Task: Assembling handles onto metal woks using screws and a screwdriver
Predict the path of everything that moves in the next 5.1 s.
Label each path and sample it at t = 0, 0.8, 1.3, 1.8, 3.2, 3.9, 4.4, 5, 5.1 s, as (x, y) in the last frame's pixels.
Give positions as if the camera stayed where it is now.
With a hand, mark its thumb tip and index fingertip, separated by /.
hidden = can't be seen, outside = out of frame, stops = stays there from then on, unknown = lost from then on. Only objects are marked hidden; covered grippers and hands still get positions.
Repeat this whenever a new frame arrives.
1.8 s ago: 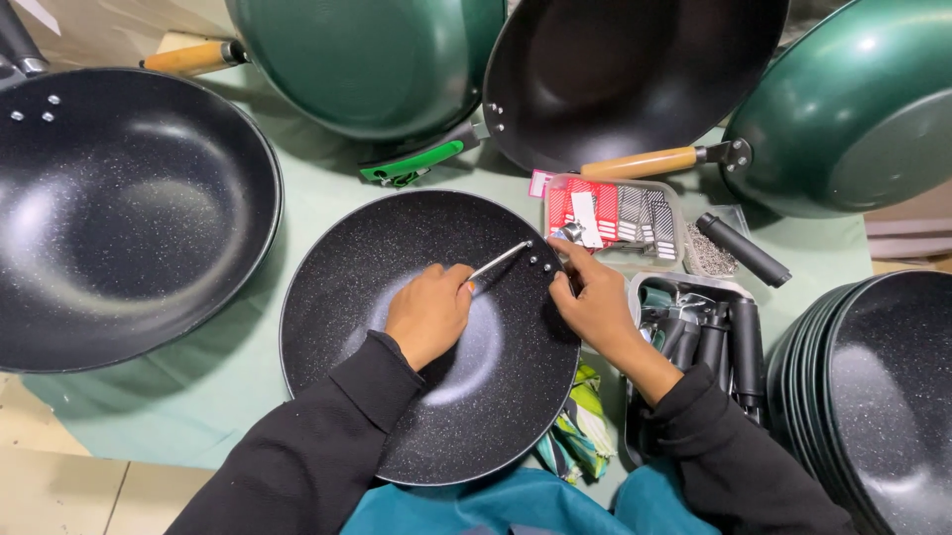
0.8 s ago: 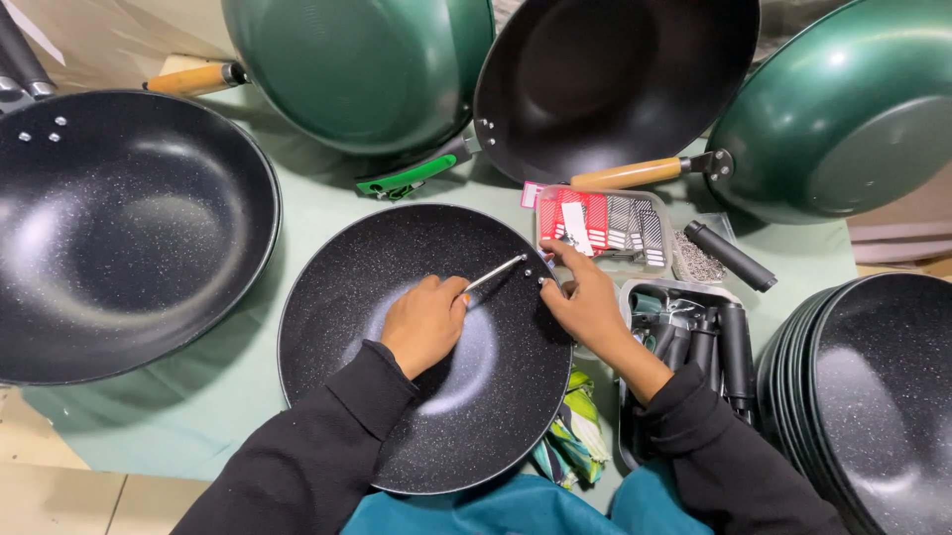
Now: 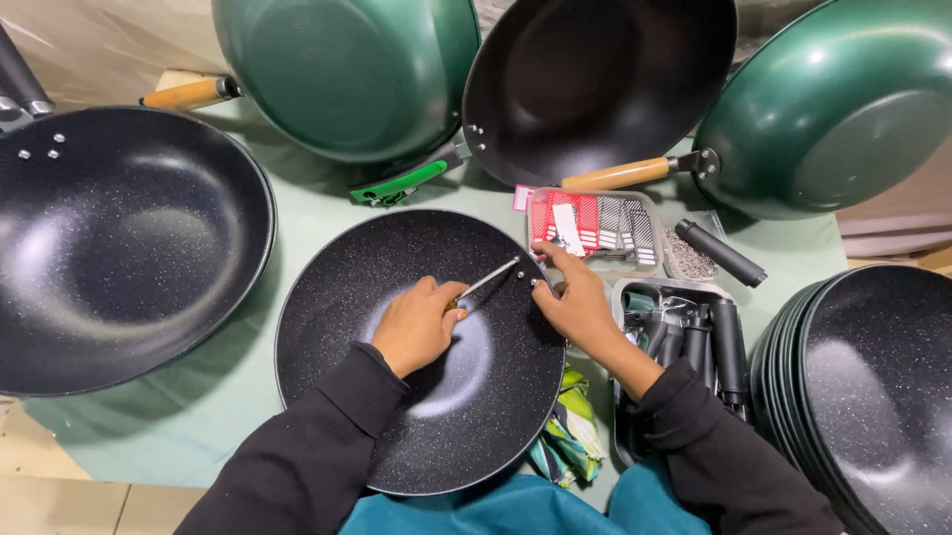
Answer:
left hand: (459, 311)/(463, 290) (456, 307)/(462, 293) (454, 317)/(460, 297) (453, 313)/(457, 299) (445, 312)/(457, 294) (443, 313)/(447, 296) stops
right hand: (541, 285)/(535, 244) (526, 280)/(520, 251) (526, 275)/(524, 259) stops

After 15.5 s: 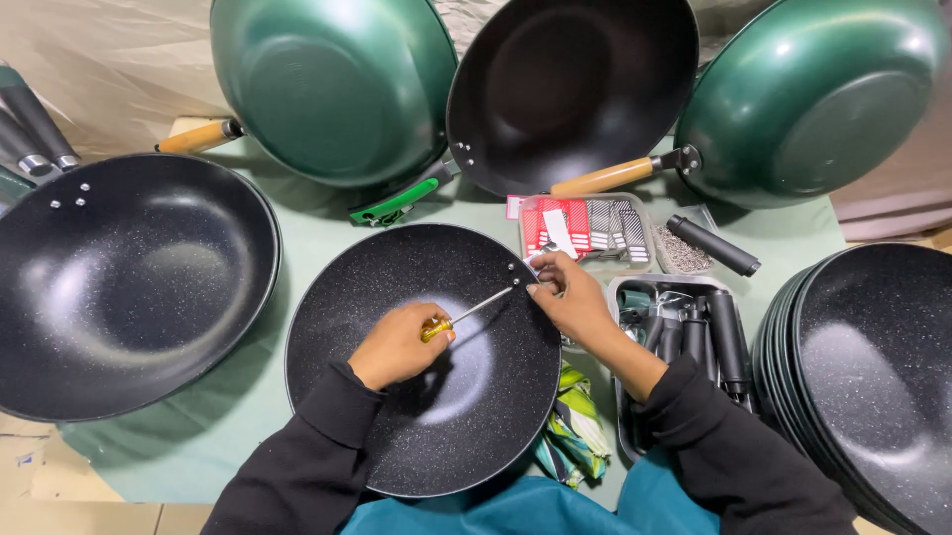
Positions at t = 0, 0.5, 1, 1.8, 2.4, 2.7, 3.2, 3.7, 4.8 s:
left hand: (446, 338)/(446, 327) (452, 335)/(450, 324) (453, 334)/(454, 322) (445, 327)/(446, 325) (449, 323)/(447, 327) (449, 318)/(443, 325) (445, 321)/(446, 327) (448, 321)/(447, 331) (453, 333)/(447, 324)

